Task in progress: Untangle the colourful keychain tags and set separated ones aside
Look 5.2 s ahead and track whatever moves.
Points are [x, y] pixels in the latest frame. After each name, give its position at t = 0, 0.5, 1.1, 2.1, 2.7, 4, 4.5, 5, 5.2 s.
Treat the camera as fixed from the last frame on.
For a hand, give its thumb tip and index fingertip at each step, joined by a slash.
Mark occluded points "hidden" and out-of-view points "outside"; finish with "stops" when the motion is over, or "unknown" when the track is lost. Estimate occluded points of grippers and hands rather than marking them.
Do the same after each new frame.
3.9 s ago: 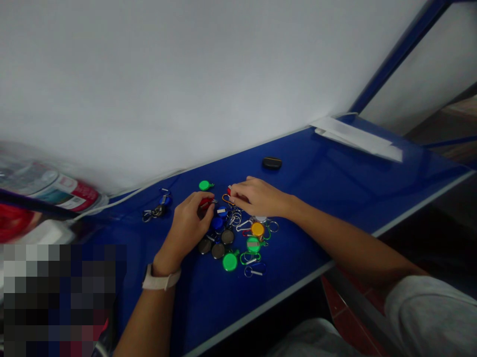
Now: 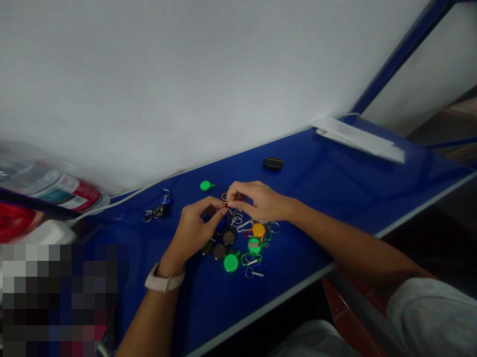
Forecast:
blue round keychain reel: [221, 223] [220, 223] [220, 223] [224, 214] hidden hidden [220, 225] stops
left hand: [227, 211]/[228, 209] [225, 206]/[221, 203] [226, 206]/[227, 198] [222, 205]/[221, 216] [226, 208]/[222, 217] [223, 211]/[227, 209] [206, 209]/[204, 199] [209, 207]/[209, 199] [209, 207]/[208, 200]
right hand: [229, 206]/[230, 206] [229, 206]/[231, 208] [229, 203]/[231, 204] [229, 201]/[233, 200] [231, 205]/[234, 204] [234, 194]/[238, 194] [233, 198]/[237, 198] [234, 203]/[235, 204] [232, 203]/[228, 202]

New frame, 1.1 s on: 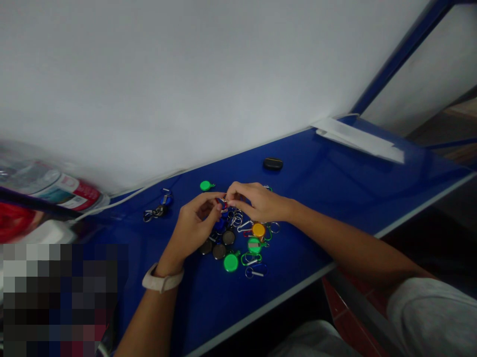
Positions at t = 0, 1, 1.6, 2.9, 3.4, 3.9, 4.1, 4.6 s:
red keychain reel with orange carabiner: [224, 201] [229, 193] stops
blue round keychain reel: [220, 223] [224, 214] hidden hidden [220, 225] stops
left hand: [226, 206]/[227, 198] [223, 205]/[221, 216] [227, 208]/[222, 217] [223, 211]/[227, 209] [206, 208]/[204, 199] [210, 207]/[209, 199] stops
right hand: [229, 203]/[231, 204] [229, 200]/[233, 200] [231, 205]/[235, 204] [234, 194]/[238, 194] [233, 197]/[237, 198] [234, 203]/[235, 204] [232, 203]/[228, 202] [230, 202]/[229, 205]

